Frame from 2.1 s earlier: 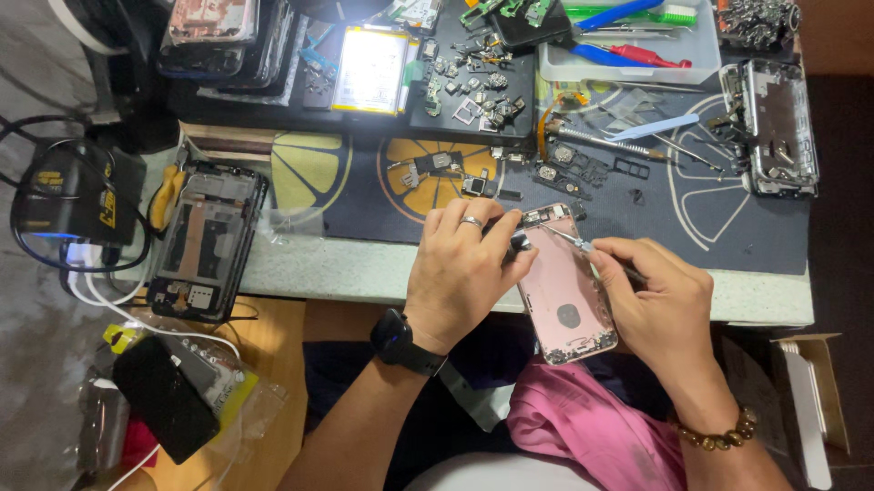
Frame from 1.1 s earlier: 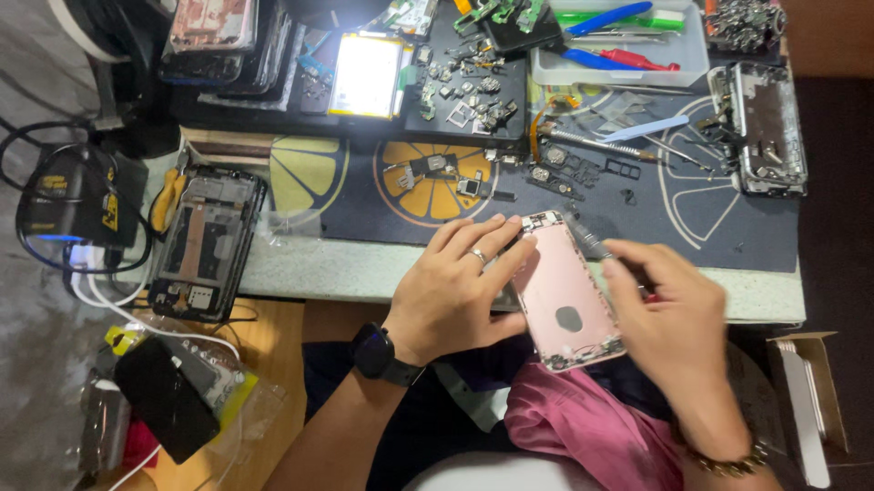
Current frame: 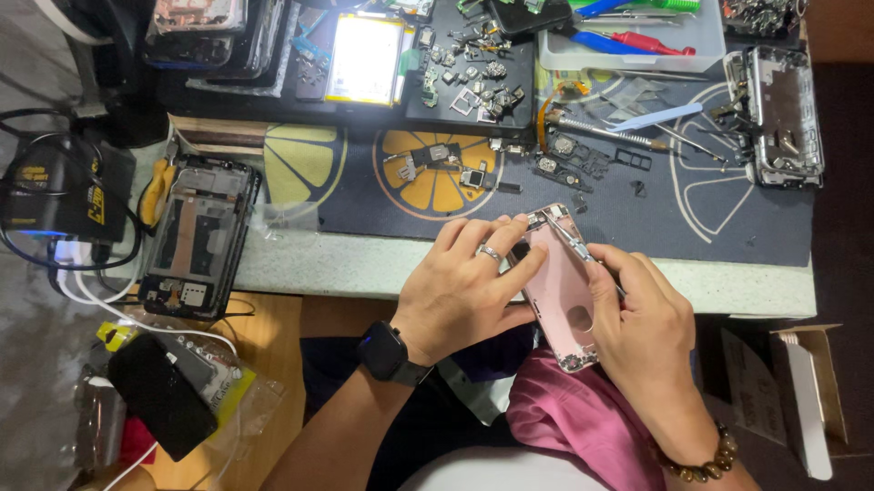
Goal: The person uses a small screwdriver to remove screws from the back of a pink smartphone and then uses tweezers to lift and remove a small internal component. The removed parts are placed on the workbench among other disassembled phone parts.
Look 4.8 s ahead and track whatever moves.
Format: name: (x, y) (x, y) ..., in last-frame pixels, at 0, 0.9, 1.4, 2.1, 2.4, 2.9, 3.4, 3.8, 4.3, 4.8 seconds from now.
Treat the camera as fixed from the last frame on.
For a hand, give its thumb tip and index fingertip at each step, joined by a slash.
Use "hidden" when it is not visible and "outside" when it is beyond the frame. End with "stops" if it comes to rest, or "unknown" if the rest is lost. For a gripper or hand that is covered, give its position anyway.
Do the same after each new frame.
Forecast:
metal tweezers: (580, 251) (578, 252) (566, 245) (556, 242) (554, 242) (559, 245) (557, 240) (561, 244) (559, 237) (558, 235)
right hand: (592, 264)/(594, 249) (588, 266)/(589, 251) (575, 272)/(577, 247) (562, 263)/(571, 250) (559, 263)/(566, 254) (558, 251)/(565, 242) (559, 252)/(563, 232) stops

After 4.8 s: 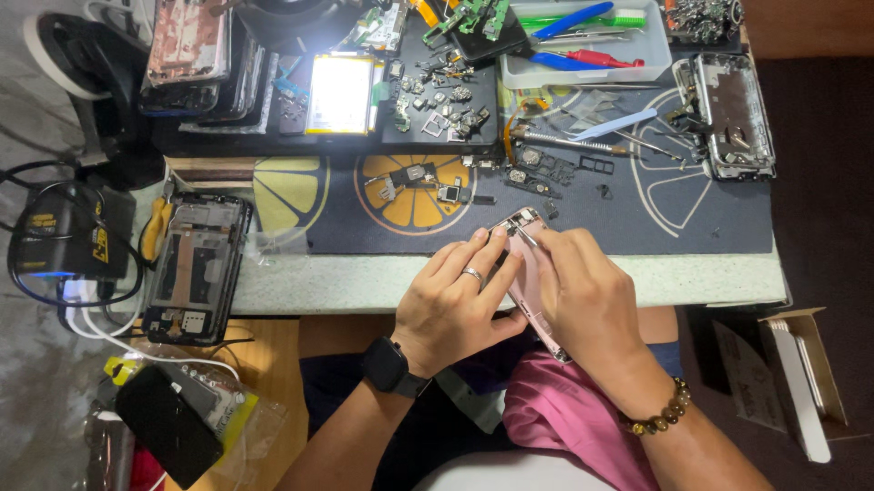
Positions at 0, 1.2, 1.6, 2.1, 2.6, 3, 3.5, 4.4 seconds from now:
metal tweezers: (530, 240) (537, 248) (547, 253) (553, 265) (552, 287) (566, 295) (587, 284) (551, 271)
small metal phone component: hidden hidden hidden (509, 266) (511, 265) (525, 182) hidden hidden
left hand: (520, 303)/(516, 251) (538, 318)/(511, 251) (515, 275)/(506, 260) (518, 272)/(508, 252) (509, 253)/(511, 247) (520, 194)/(517, 193) (516, 215)/(511, 210) (511, 282)/(472, 225)
right hand: (537, 256)/(539, 236) (528, 262)/(536, 240) (534, 256)/(543, 241) (540, 264)/(547, 250) (548, 292)/(550, 273) (563, 297)/(568, 278) (579, 287)/(585, 271) (545, 276)/(546, 260)

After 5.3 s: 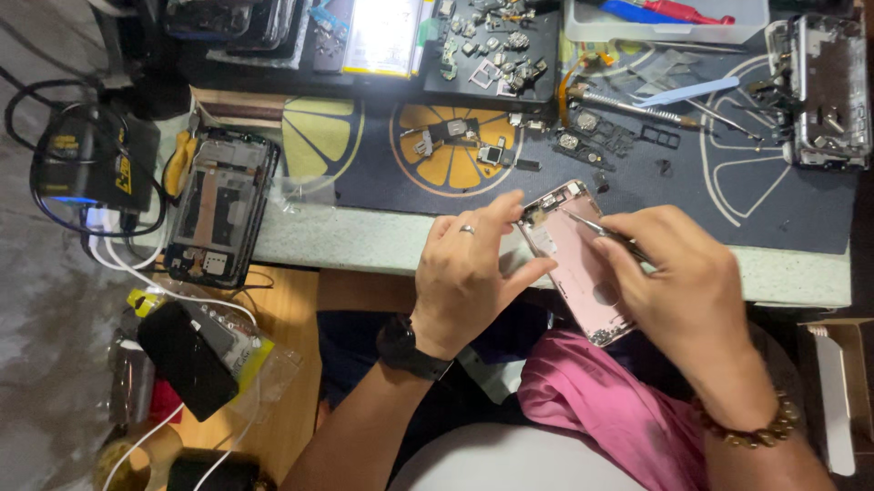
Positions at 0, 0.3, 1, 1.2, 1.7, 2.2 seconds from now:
metal tweezers: (612, 236) (631, 225) (577, 221) (573, 223) (531, 222) (532, 216)
left hand: (552, 261)/(520, 194) (556, 273)/(542, 240) (559, 284)/(541, 239) stops
right hand: (599, 240)/(606, 224) (633, 240)/(622, 209) (578, 226)/(567, 210) (570, 229)/(564, 214) (547, 226)/(552, 216) (551, 220)/(563, 213)

